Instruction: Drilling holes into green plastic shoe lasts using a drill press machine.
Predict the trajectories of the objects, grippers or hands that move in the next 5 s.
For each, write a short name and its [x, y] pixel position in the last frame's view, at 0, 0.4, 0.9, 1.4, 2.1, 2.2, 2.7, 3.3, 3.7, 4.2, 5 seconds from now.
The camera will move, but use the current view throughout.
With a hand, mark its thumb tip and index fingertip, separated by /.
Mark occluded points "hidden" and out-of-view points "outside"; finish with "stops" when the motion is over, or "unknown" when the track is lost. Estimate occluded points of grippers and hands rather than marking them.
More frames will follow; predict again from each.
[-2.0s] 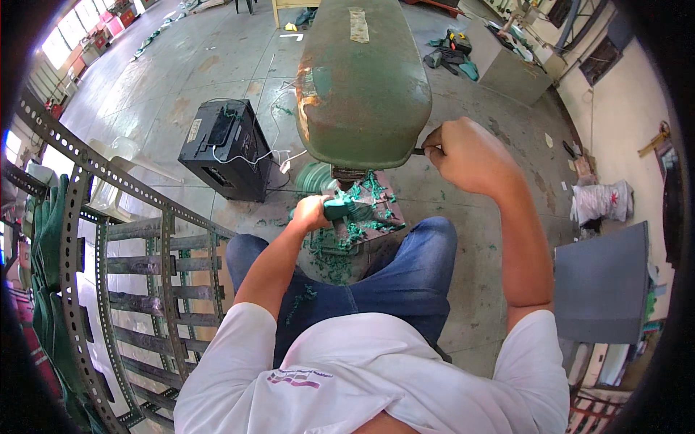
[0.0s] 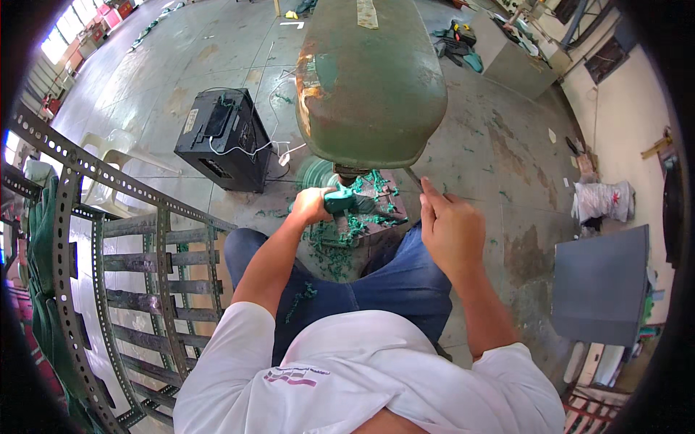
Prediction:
green plastic shoe last: [341, 201] [340, 200] [341, 201] [338, 201] [333, 202] [337, 201] [338, 201] [340, 204] [337, 201] [337, 204] [232, 258]
drill press feed lever with black knob: [419, 184] [413, 188] [400, 196] [390, 181] [390, 149] hidden hidden hidden [396, 196] [452, 151] [451, 152]
left hand: [328, 220]/[334, 191] [327, 220]/[332, 194] [327, 220]/[331, 194] [326, 220]/[330, 191] [326, 217]/[327, 193] [327, 218]/[329, 195] [327, 219]/[332, 191] [329, 221]/[334, 194] [326, 221]/[329, 195] [324, 224]/[328, 193] [248, 263]/[216, 245]
right hand: [424, 199]/[423, 182] [415, 209]/[418, 188] [414, 210]/[406, 200] [397, 180]/[391, 171] [392, 140]/[388, 136] [392, 133]/[388, 129] [398, 120]/[395, 112] [396, 116]/[392, 108] [408, 195]/[401, 202] [476, 175]/[461, 151] [271, 295]/[261, 259]

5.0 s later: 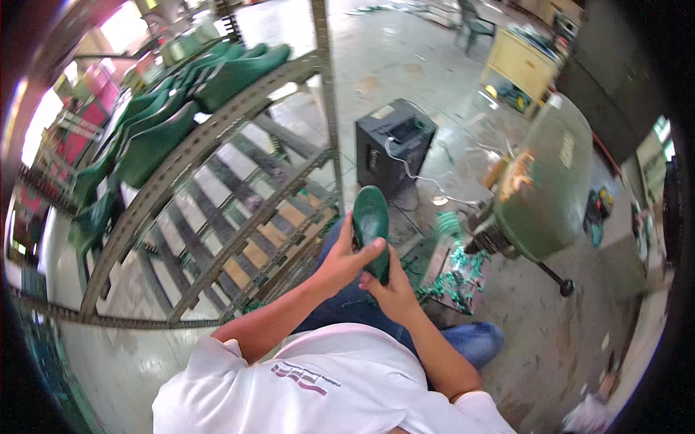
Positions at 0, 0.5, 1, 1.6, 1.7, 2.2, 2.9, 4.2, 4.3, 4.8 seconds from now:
green plastic shoe last: [371, 228] [82, 160] [94, 184] [93, 179] [93, 179] [93, 179] hidden hidden hidden hidden
green plastic shoe last: [92, 222] [92, 222] [92, 222] [99, 215] [101, 219] [148, 207] [421, 289] [442, 260] stops
drill press feed lever with black knob: [555, 278] [555, 278] [555, 278] [555, 278] [555, 278] [555, 278] [555, 278] [547, 272] [545, 274] [535, 278]
left hand: [377, 241]/[356, 210] [106, 187]/[78, 121] [91, 209]/[97, 174] [104, 228]/[99, 201] [106, 241]/[98, 207] [209, 226]/[157, 168] [400, 294]/[425, 278] [422, 260]/[438, 250] stops
right hand: [364, 275]/[376, 248] [372, 274]/[365, 254] [382, 278]/[375, 264] [383, 276]/[377, 263] [383, 276]/[376, 262] [373, 285]/[375, 251] [429, 289]/[420, 288] [546, 279]/[544, 273] [543, 283]/[541, 277] [532, 289]/[534, 280]

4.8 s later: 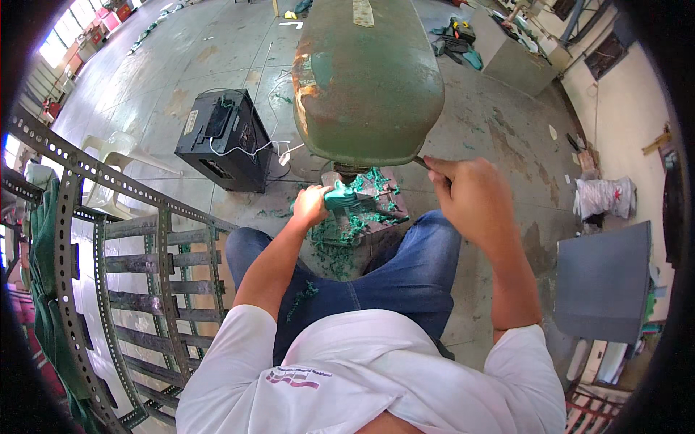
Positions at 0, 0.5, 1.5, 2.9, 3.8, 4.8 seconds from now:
drill press feed lever with black knob: [428, 166] [423, 171] [418, 182] [392, 185] [385, 157] hidden
right hand: [435, 175]/[430, 162] [433, 182]/[426, 166] [422, 200]/[421, 180] [399, 188]/[396, 184] [391, 151]/[386, 146] [398, 117]/[393, 107]

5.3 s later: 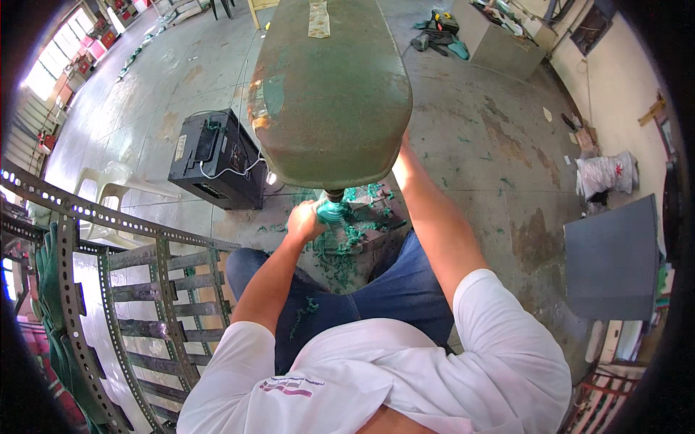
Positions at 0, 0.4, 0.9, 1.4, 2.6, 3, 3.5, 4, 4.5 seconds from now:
green plastic shoe last: [332, 212] [333, 211] [336, 207] [316, 283] outside stops
drill press feed lever with black knob: hidden [386, 189] [436, 158] stops
left hand: [322, 227]/[322, 204] [323, 224]/[323, 201] [322, 226]/[324, 197] [300, 292]/[309, 270] unknown
right hand: [384, 114]/[379, 105] [394, 184]/[389, 182] [455, 178]/[451, 149] [332, 272]/[329, 270] [299, 281]/[282, 271] [315, 253]/[301, 245] [347, 232]/[339, 231] [379, 252]/[370, 251] [374, 267]/[368, 267]

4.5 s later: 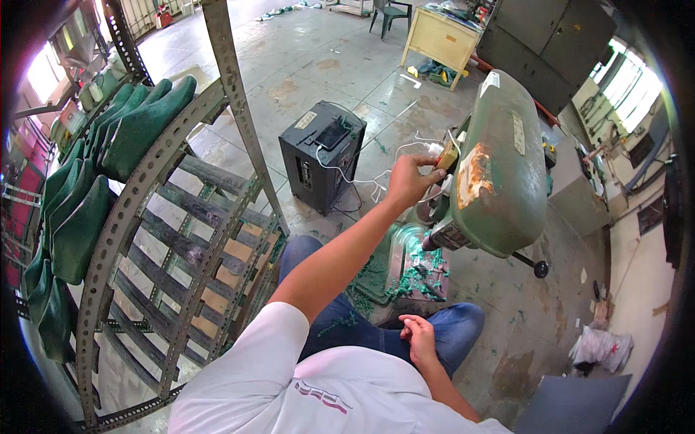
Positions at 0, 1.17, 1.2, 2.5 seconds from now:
left hand: [442, 174]/[435, 162] [319, 246]/[324, 230] [289, 255]/[291, 239] [290, 403]/[289, 399]
right hand: [405, 320]/[400, 317] [394, 298]/[390, 295] [395, 297]/[391, 293] [404, 324]/[402, 310]

